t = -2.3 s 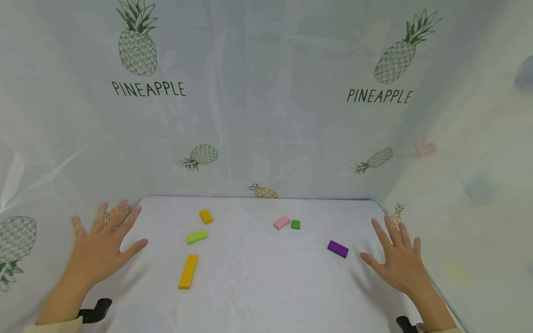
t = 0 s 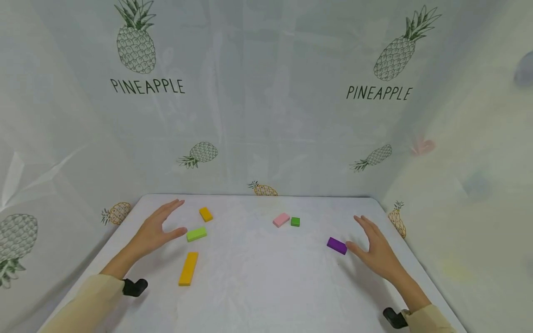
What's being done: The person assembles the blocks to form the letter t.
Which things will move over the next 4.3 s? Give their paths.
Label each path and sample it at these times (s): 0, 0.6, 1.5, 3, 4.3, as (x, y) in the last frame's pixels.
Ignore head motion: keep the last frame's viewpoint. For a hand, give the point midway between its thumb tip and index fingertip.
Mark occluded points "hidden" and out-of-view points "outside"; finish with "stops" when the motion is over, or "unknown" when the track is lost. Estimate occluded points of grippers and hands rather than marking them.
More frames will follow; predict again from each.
left hand: (182, 218) (187, 225) (194, 232) (196, 239) (196, 238)
right hand: (355, 233) (353, 234) (350, 238) (348, 238) (344, 240)

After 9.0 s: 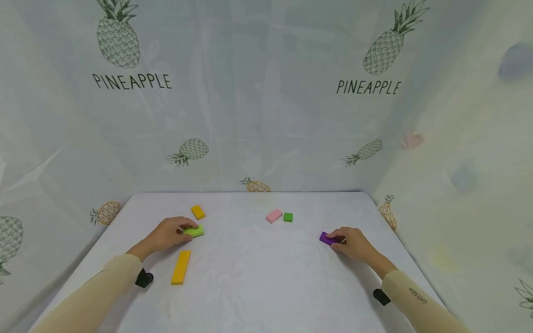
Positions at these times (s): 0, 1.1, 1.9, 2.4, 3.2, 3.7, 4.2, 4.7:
lime green rectangular block: (194, 231) (212, 232) (232, 235) (242, 239) (249, 243) (253, 242) (257, 241) (257, 242)
left hand: (193, 236) (212, 237) (233, 240) (243, 243) (250, 247) (254, 247) (259, 247) (260, 246)

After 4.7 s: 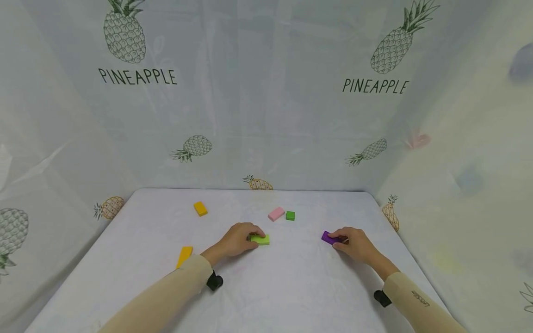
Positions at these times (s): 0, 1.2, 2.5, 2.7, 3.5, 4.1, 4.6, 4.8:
purple rectangular block: (331, 239) (331, 238) (329, 237) (327, 236) (313, 236) (302, 235) (294, 237) (291, 238)
right hand: (335, 245) (335, 243) (333, 241) (331, 239) (317, 239) (305, 240) (296, 242) (294, 241)

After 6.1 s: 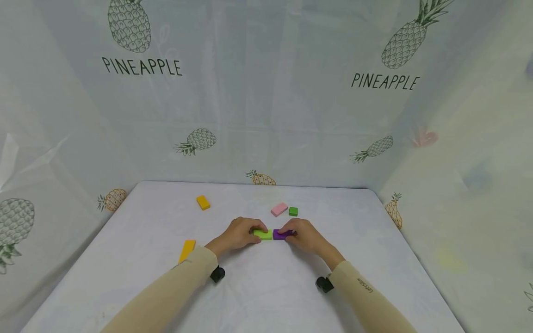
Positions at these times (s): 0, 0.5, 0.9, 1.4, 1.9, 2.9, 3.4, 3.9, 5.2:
left hand: (265, 239) (265, 238) (264, 239) (264, 238) (265, 238) (265, 238) (266, 239) (266, 239) (273, 212)

